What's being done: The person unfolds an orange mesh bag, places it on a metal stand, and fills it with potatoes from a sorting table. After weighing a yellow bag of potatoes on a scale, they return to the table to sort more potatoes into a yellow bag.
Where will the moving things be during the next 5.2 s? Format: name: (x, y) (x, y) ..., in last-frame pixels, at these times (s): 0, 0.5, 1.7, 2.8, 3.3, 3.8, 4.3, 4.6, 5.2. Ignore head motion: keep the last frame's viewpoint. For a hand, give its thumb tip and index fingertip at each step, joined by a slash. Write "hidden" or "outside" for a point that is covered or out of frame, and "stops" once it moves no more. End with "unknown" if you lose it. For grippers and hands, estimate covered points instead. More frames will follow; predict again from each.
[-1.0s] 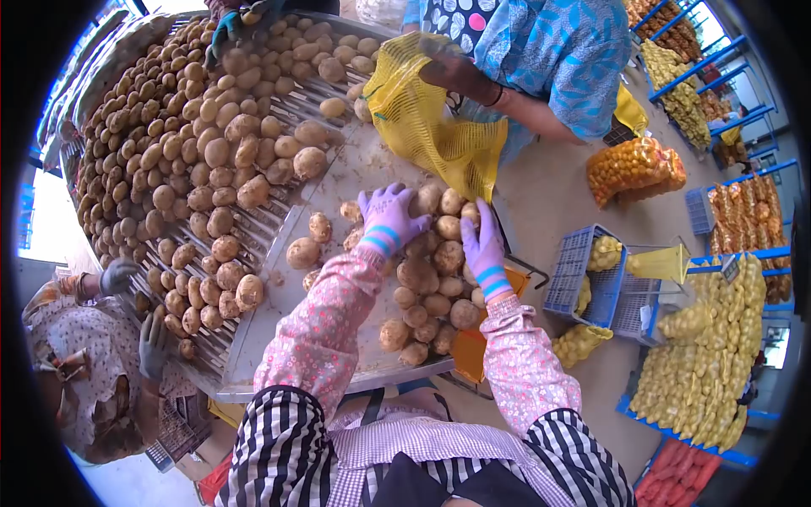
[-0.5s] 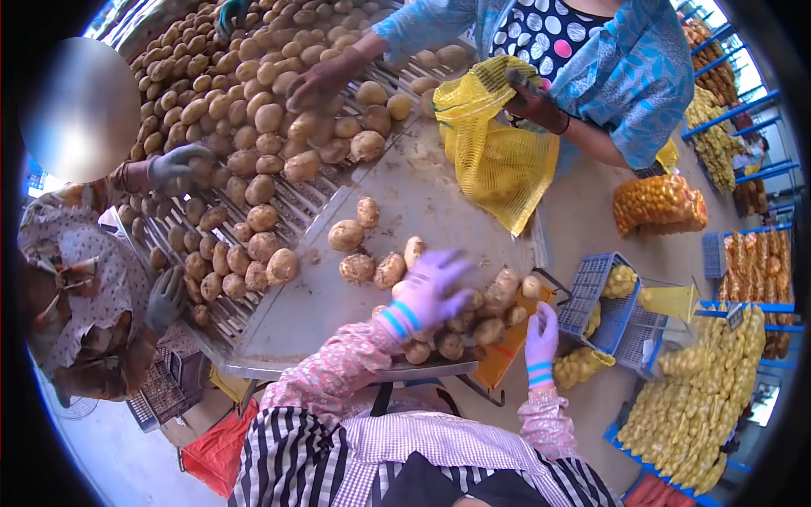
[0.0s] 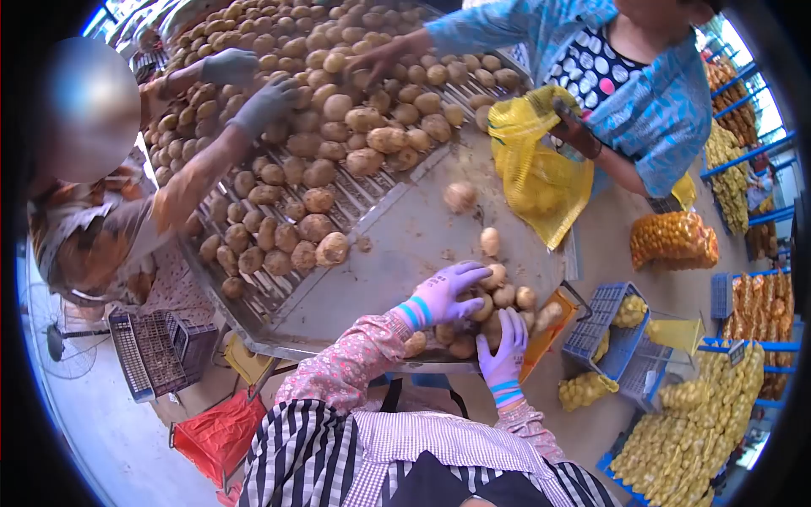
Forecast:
pile of potatoes: (482, 311) (448, 303) (448, 303) (446, 272) (416, 295) stops
handful of potatoes: hidden hidden hidden hidden hidden (364, 257) (370, 183) (361, 220) (344, 301)
handful of potatoes: hidden hidden hidden hidden hidden (406, 200) (419, 235) (423, 244) (381, 215)
left hand: (474, 301)/(481, 267) (269, 223)/(255, 211) (323, 141)/(306, 118) (428, 255)/(435, 229) (380, 255)/(384, 232) (367, 265)/(362, 241) (367, 185)/(369, 172) (379, 193)/(381, 179) (322, 281)/(352, 272)
right hand: (483, 337)/(505, 312) (477, 342)/(491, 321) (476, 340)/(490, 321) (480, 335)/(491, 317) (470, 287)/(477, 266) (401, 209)/(403, 187) (420, 247)/(416, 213) (431, 259)/(423, 224) (377, 233)/(381, 202)

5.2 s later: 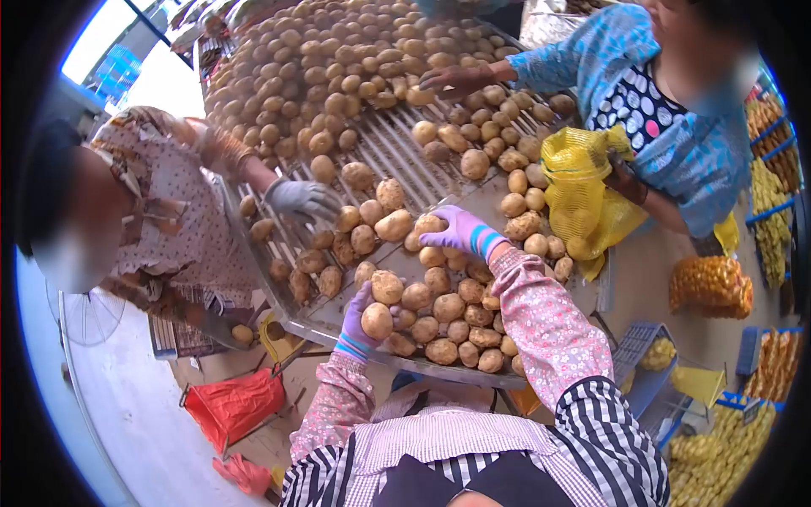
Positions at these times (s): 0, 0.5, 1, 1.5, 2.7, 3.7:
handful of potatoes: (381, 304) (330, 347) (270, 372) (270, 365) (528, 130) hidden
handful of potatoes: (428, 228) (400, 252) (264, 361) (287, 348) (554, 162) (566, 186)
left hand: (363, 282)/(393, 278) (306, 330)/(333, 320) (252, 362)/(266, 357) (251, 349)/(270, 345) (511, 97)/(513, 91) (257, 376)/(263, 384)
right hand: (422, 245)/(430, 215) (396, 255)/(396, 248) (249, 355)/(259, 351) (277, 344)/(284, 330) (595, 154)/(549, 123) (591, 203)/(581, 178)

